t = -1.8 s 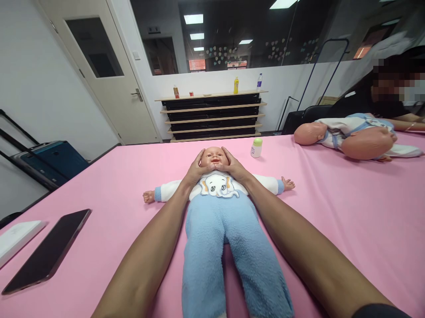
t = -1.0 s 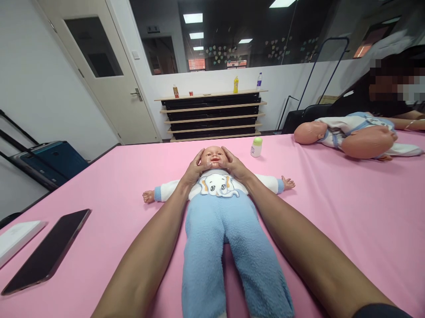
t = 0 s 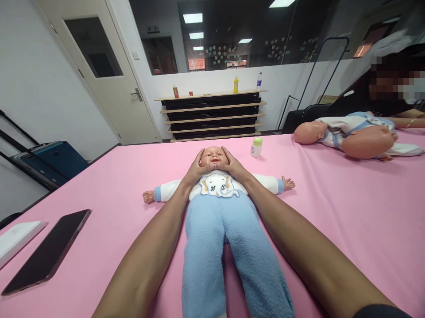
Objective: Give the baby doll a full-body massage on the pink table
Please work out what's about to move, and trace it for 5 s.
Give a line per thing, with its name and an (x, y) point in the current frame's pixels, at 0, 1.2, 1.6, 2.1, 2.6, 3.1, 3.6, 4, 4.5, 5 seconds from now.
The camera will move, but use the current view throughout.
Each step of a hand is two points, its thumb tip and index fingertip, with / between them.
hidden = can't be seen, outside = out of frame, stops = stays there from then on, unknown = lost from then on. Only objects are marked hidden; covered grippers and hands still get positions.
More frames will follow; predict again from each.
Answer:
left hand: (213, 163)/(205, 149) (207, 156)/(205, 149) (212, 164)/(205, 149) (213, 163)/(205, 149) (210, 158)/(206, 149) (207, 155)/(205, 149) (210, 159)/(206, 149) (214, 164)/(205, 149) (209, 157)/(205, 149) (205, 154)/(205, 149)
right hand: (221, 161)/(224, 147) (225, 154)/(223, 147) (219, 163)/(224, 147) (219, 164)/(224, 147) (222, 157)/(223, 146) (225, 153)/(223, 147) (223, 157)/(223, 147) (218, 165)/(224, 146) (222, 157)/(223, 146) (226, 153)/(223, 146)

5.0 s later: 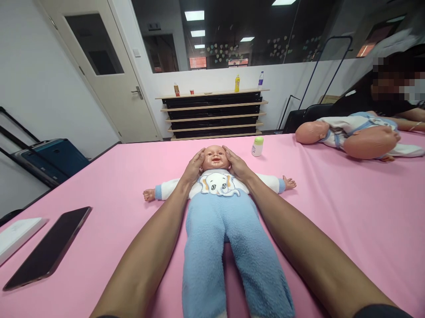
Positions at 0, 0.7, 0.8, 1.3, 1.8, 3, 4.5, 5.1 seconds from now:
left hand: (206, 153)/(206, 148) (207, 153)/(206, 148) (212, 159)/(206, 148) (206, 153)/(206, 148) (213, 162)/(206, 148) stops
right hand: (227, 151)/(224, 145) (226, 152)/(224, 145) (222, 158)/(224, 145) (226, 152)/(224, 146) (221, 160)/(224, 146) (219, 164)/(225, 145) stops

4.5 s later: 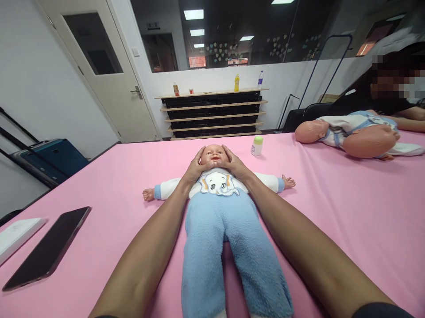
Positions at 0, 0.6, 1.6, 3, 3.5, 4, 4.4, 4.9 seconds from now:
left hand: (215, 162)/(206, 147) (215, 163)/(206, 147) (204, 155)/(204, 149) (242, 133)/(251, 135) (239, 142)/(252, 134) (224, 237)/(246, 192) (215, 189)/(224, 181) (223, 192)/(230, 183)
right hand: (220, 161)/(224, 145) (219, 164)/(225, 145) (227, 152)/(224, 146) (256, 145)/(255, 132) (254, 152)/(249, 137) (236, 257)/(226, 188) (228, 194)/(218, 184) (214, 200)/(204, 187)

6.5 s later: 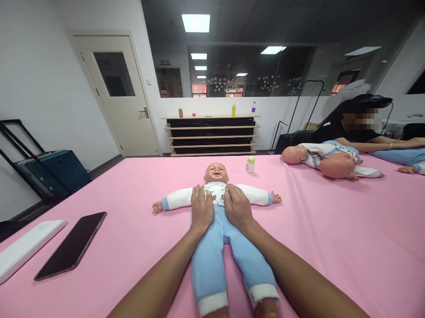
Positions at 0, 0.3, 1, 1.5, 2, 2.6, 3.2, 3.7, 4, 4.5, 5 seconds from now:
left hand: (209, 193)/(205, 185) (211, 196)/(211, 183) (223, 201)/(231, 195) (203, 195)/(203, 187) (216, 198)/(219, 189) (212, 196)/(216, 187) (214, 200)/(219, 189) (218, 199)/(225, 191) (209, 196)/(212, 188) (215, 202)/(222, 191) (221, 200)/(227, 192)
right hand: (226, 194)/(223, 186) (215, 205)/(205, 197) (230, 194)/(227, 183) (219, 205)/(212, 195) (222, 196)/(220, 187) (223, 202)/(217, 194) (220, 196)/(218, 188) (230, 194)/(226, 185) (220, 205)/(212, 198) (222, 199)/(216, 189) (231, 196)/(226, 188)

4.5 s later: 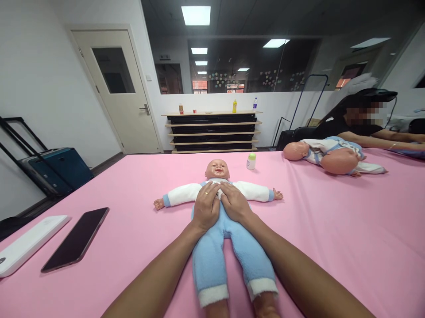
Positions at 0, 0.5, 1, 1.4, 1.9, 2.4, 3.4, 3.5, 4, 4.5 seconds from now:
left hand: (216, 197)/(223, 187) (222, 196)/(228, 188) (208, 192)/(210, 182) (220, 199)/(225, 186) (217, 193)/(221, 185) (210, 194)/(214, 185) (212, 193)/(218, 185) (209, 193)/(215, 184) (219, 201)/(227, 191) (221, 195)/(226, 187)
right hand: (223, 195)/(217, 185) (232, 191)/(227, 184) (220, 200)/(211, 193) (228, 192)/(224, 184) (226, 196)/(220, 187) (220, 197)/(213, 190) (220, 200)/(213, 195) (219, 200)/(211, 196) (228, 191)/(224, 184) (231, 192)/(226, 184)

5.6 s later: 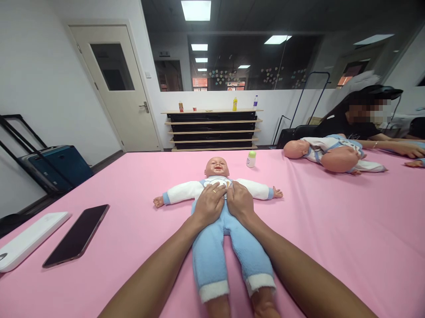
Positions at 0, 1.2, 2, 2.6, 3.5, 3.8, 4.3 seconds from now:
left hand: (223, 198)/(230, 189) (222, 198)/(229, 188) (208, 190)/(212, 184) (222, 197)/(231, 192) (217, 192)/(218, 183) (225, 199)/(231, 191) (216, 190)/(219, 183)
right hand: (231, 186)/(229, 184) (230, 187)/(227, 184) (218, 198)/(211, 192) (232, 187)/(229, 180) (223, 192)/(218, 182) (232, 187)/(228, 180) (223, 198)/(215, 189)

